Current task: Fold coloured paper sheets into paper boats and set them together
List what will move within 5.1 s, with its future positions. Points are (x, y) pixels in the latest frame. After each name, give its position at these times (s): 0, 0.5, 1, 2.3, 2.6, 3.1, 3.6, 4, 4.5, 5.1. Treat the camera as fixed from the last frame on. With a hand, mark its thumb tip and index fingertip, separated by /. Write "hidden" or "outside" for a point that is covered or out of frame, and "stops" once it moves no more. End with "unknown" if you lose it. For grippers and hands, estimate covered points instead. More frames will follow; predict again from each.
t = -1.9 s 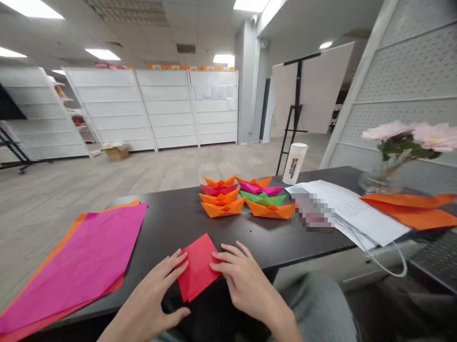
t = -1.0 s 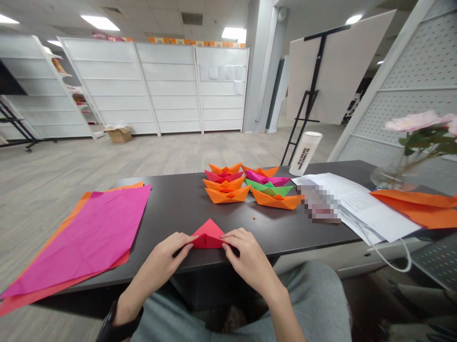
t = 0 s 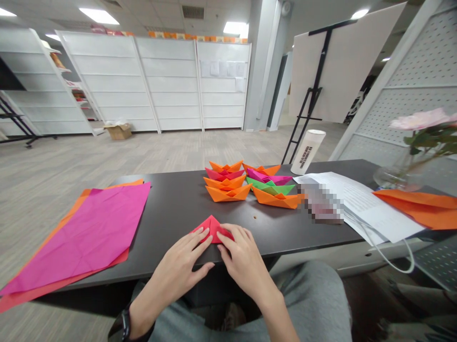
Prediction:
red folded paper boat: (211, 230) (213, 231) (212, 231) (211, 229) (212, 226) (209, 223) (219, 242) (218, 243) (213, 242) (214, 236)
left hand: (208, 263)/(213, 240) (206, 264)/(212, 237) (200, 264)/(209, 237) (182, 253)/(185, 237) (183, 253)/(182, 249) (212, 228)/(211, 237) (204, 237)/(207, 231) (201, 238)/(214, 236) (199, 255)/(213, 241) (203, 281)/(216, 257)
right hand: (221, 246)/(211, 237) (232, 257)/(222, 240) (239, 251)/(234, 243) (228, 247)/(219, 237) (226, 240)/(220, 241) (219, 244)/(213, 239) (234, 236)/(225, 231) (234, 238)/(222, 226) (226, 255)/(211, 236) (221, 267)/(202, 247)

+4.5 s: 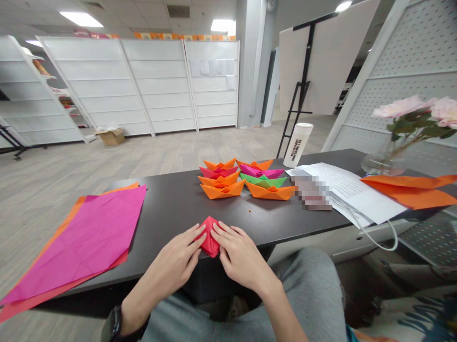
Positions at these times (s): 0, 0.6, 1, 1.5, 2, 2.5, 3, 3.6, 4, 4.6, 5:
red folded paper boat: (210, 237) (210, 232) (210, 235) (209, 236) (210, 240) (210, 241) (213, 249) (213, 241) (213, 234) (212, 223) (208, 225)
left hand: (196, 250)/(210, 236) (202, 275)/(214, 251) (202, 272)/(215, 248) (205, 283)/(212, 250) (199, 241)/(196, 233) (199, 234)/(192, 227) (199, 235)/(200, 229) (190, 229)/(191, 230) (193, 231)/(191, 230) (187, 226)/(180, 226) (195, 231)/(189, 221)
right hand: (222, 248)/(207, 231) (218, 259)/(199, 242) (226, 253)/(213, 240) (224, 250)/(212, 239) (222, 243)/(219, 237) (225, 233)/(219, 226) (229, 230)/(224, 224) (236, 222)/(232, 224) (232, 223)/(230, 222) (241, 217)/(248, 222) (232, 221)/(241, 222)

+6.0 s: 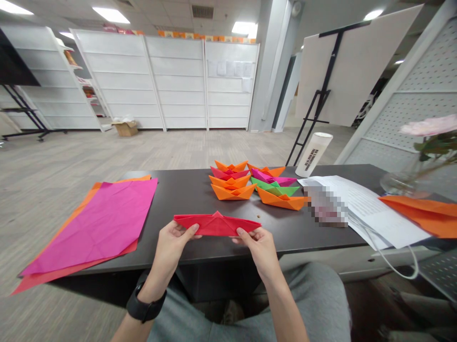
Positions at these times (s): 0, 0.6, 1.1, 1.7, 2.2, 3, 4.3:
red folded paper boat: (217, 225) (219, 222) (232, 208) (234, 213) (236, 211) (235, 207) (235, 206)
left hand: (199, 224)/(195, 219) (198, 221)/(196, 221) (220, 211)/(212, 196) (226, 219)/(226, 203) (227, 216)/(223, 204) (224, 210)/(222, 197) (139, 242)/(121, 217)
right hand: (237, 227)/(234, 226) (245, 220)/(242, 219) (248, 215)/(259, 194) (250, 212)/(250, 207) (255, 207)/(259, 200) (252, 214)/(254, 199) (254, 211)/(256, 201)

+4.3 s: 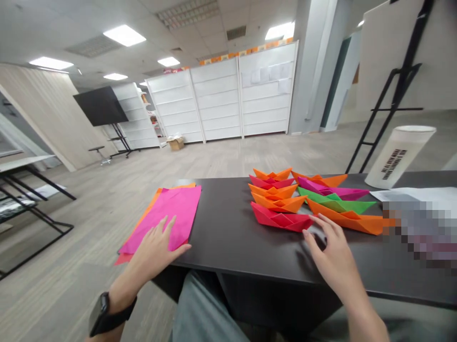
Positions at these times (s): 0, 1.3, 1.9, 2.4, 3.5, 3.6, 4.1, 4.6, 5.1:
magenta paper sheet: (168, 217) (185, 245) (190, 253) (195, 267) (205, 241) (206, 241) (207, 256) (208, 259) (203, 260)
left hand: (188, 244)/(175, 219) (204, 282)/(227, 275) (162, 315)/(182, 257) unknown
right hand: (306, 229)/(308, 216) (251, 260)/(235, 242) (237, 288)/(231, 290) (244, 284)/(226, 265) (209, 286)/(204, 254) (210, 293)/(207, 254) (256, 270)/(245, 248) (252, 266)/(248, 259) (242, 262)/(243, 240)

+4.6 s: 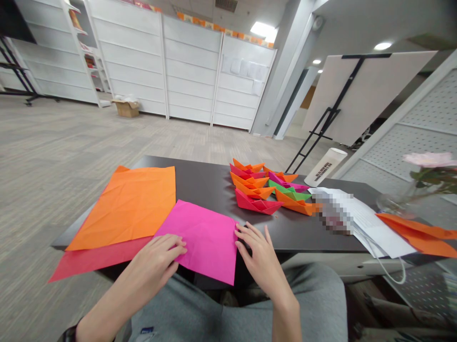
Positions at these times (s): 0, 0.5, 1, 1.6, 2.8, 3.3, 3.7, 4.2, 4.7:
magenta paper sheet: (201, 239) (198, 242) (198, 241) (197, 242) (202, 245) (203, 225) stops
left hand: (173, 258)/(189, 253) (179, 262)/(199, 254) (177, 263)/(199, 254) (177, 262)/(198, 253) (169, 255)/(188, 247) (181, 235)/(177, 217) (190, 259)/(200, 241) (187, 257)/(201, 239) (186, 249)/(186, 228)
right hand: (238, 243)/(233, 237) (230, 240)/(232, 221) (241, 229)/(238, 223) (231, 243)/(223, 231) (229, 254)/(216, 246) (226, 234)/(230, 220) (214, 248)/(206, 236) (229, 267)/(223, 238) (233, 258)/(226, 243)

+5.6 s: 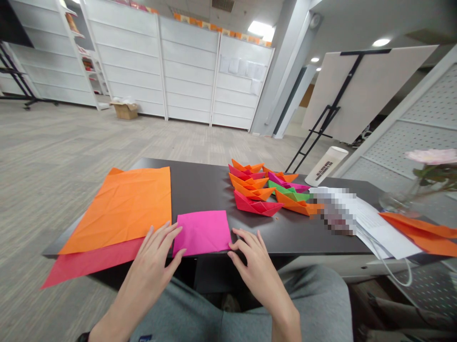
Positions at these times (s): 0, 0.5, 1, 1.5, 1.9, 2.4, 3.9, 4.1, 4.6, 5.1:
magenta paper sheet: (203, 233) (204, 231) (213, 248) (210, 235) (207, 227) (205, 225) (206, 240) (206, 240) (208, 241) (207, 236)
left hand: (181, 247)/(183, 230) (181, 246)/(184, 229) (188, 261)/(200, 264) (197, 263)/(207, 250) (193, 260)/(206, 246) (195, 262)/(209, 247) (194, 259)/(202, 240) (196, 261)/(207, 248) (195, 262)/(210, 247) (196, 260)/(212, 242)
right hand: (232, 252)/(230, 254) (233, 248)/(233, 255) (235, 247)/(236, 229) (235, 277)/(222, 261) (232, 239)/(231, 230) (226, 246)/(219, 237) (215, 263)/(207, 256) (216, 263)/(207, 256) (218, 261)/(209, 248) (216, 259)/(208, 241)

